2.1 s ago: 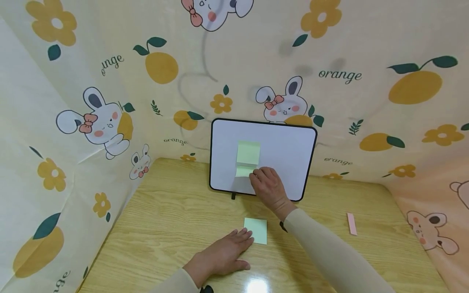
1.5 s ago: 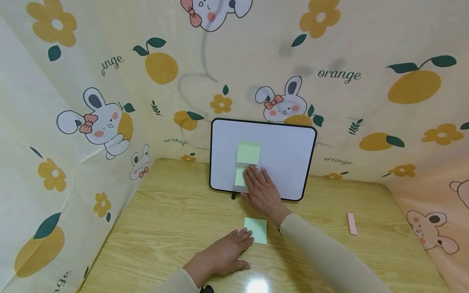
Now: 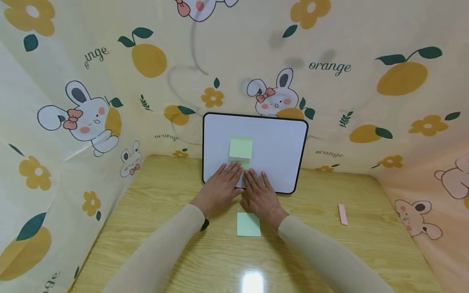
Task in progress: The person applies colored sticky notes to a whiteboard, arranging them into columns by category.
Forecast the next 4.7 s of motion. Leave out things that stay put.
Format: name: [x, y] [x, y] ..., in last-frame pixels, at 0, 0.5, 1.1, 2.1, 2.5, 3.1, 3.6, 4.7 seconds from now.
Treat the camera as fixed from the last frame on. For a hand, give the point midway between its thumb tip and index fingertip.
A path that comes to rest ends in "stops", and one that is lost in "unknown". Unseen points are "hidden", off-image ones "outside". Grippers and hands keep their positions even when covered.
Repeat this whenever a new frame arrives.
left hand: [246, 179] [236, 174] [233, 173] [239, 176] [239, 181] [235, 188] [233, 196] [265, 237]

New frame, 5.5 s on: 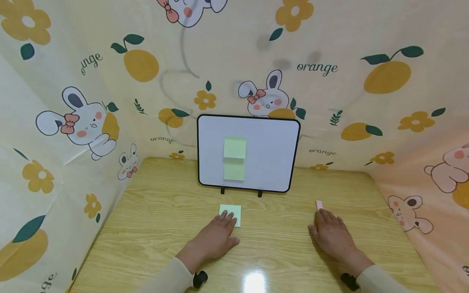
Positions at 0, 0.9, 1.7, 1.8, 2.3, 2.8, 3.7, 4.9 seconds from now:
green square sticky note pad: [230, 215] [221, 209] stops
narrow pink sticky note pad: [320, 209] [262, 212] [258, 215] stops
left hand: [242, 229] [232, 222] [236, 219] [240, 218] [259, 222] unknown
right hand: [317, 219] [261, 225] [267, 219] [270, 219] [267, 224] [263, 225] stops

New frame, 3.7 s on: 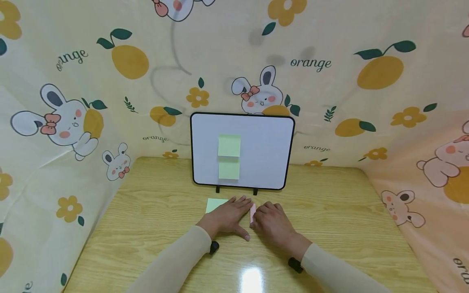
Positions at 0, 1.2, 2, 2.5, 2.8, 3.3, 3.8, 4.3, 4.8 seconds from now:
pink sticky note strip: hidden hidden [253, 212] [253, 211] [254, 211] [253, 210] [253, 209] [255, 207] [256, 199]
right hand: [259, 221] [259, 220] [261, 216] [261, 215] [261, 216] [261, 215] [259, 212] [262, 203] [264, 193]

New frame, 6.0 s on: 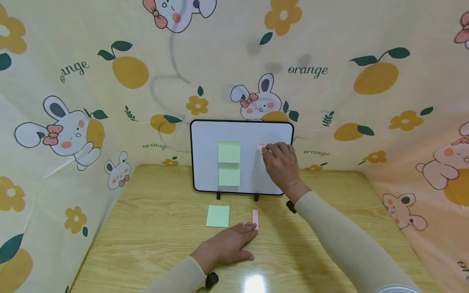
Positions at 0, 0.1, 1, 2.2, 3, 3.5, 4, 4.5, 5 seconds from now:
right hand: [267, 149] [267, 149] [267, 152] [261, 172] [260, 175] [261, 176] [260, 177] [260, 173] [261, 177]

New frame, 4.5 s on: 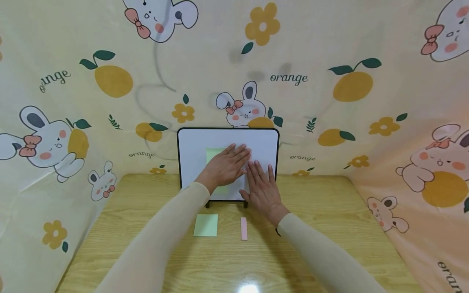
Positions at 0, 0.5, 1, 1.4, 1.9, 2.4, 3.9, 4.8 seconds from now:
left hand: [252, 163] [252, 170] [251, 179] [246, 193] [240, 214] [243, 232] [249, 239] [248, 238]
right hand: [248, 179] [249, 184] [250, 189] [256, 195] [259, 205] [251, 226] [249, 242] [250, 243]

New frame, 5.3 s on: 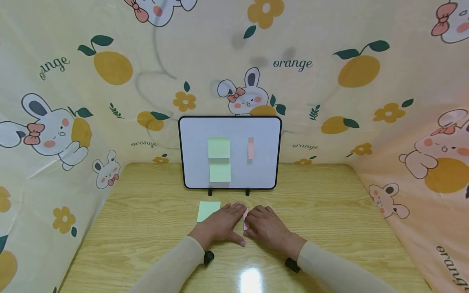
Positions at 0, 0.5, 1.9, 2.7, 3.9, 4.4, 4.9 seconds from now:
pink sticky note strip: hidden hidden [246, 214] [247, 214] [248, 215] [251, 209] [257, 193]
right hand: [251, 228] [251, 227] [251, 221] [252, 221] [257, 215] [262, 205] [266, 192]

